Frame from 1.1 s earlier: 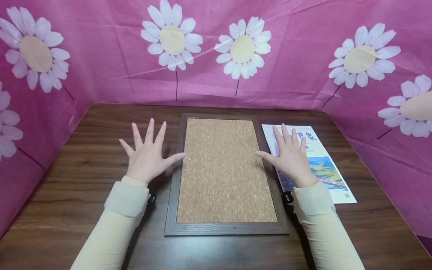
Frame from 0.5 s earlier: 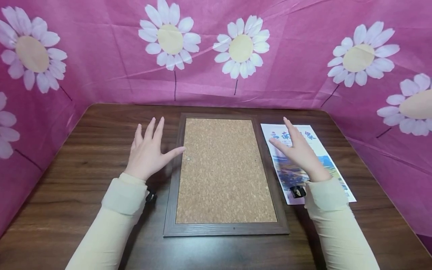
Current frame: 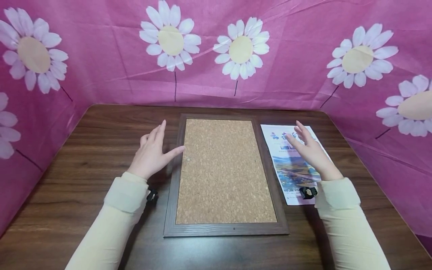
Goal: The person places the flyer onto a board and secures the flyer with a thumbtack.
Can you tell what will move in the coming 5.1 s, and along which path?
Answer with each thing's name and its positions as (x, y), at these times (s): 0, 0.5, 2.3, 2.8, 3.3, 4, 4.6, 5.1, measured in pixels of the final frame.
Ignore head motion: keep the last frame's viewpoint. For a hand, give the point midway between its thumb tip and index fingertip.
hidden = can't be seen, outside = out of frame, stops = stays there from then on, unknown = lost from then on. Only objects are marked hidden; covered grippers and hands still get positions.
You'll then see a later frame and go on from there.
colorful printed flyer: (303, 162) (303, 162) (302, 161) (300, 161) (301, 161) (308, 149) (314, 133) (310, 124)
left hand: (177, 132) (180, 136) (184, 150) stops

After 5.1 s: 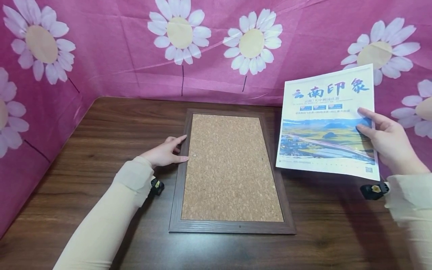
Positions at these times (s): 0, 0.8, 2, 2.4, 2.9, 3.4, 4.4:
colorful printed flyer: (325, 124) (296, 125) (268, 143) (257, 148) (247, 155) (240, 159) (238, 164)
right hand: (364, 113) (333, 115) (300, 131) (289, 136) (275, 141) (266, 145) (262, 154)

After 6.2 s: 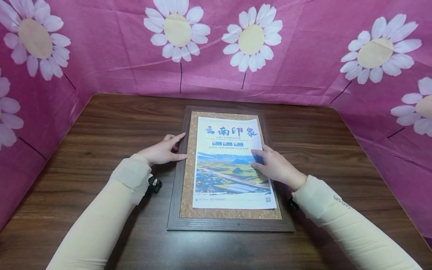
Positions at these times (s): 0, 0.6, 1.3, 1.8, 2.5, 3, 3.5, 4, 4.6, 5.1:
small thumbtack: hidden hidden (157, 145) (153, 149) (176, 130) (199, 116) (218, 118) (225, 124) hidden hidden
left hand: (189, 144) (176, 133) (157, 143) (154, 150) (177, 130) (201, 116) (221, 118) (230, 123) stops
right hand: (257, 158) (263, 150) (278, 147) (277, 151) (277, 151) stops

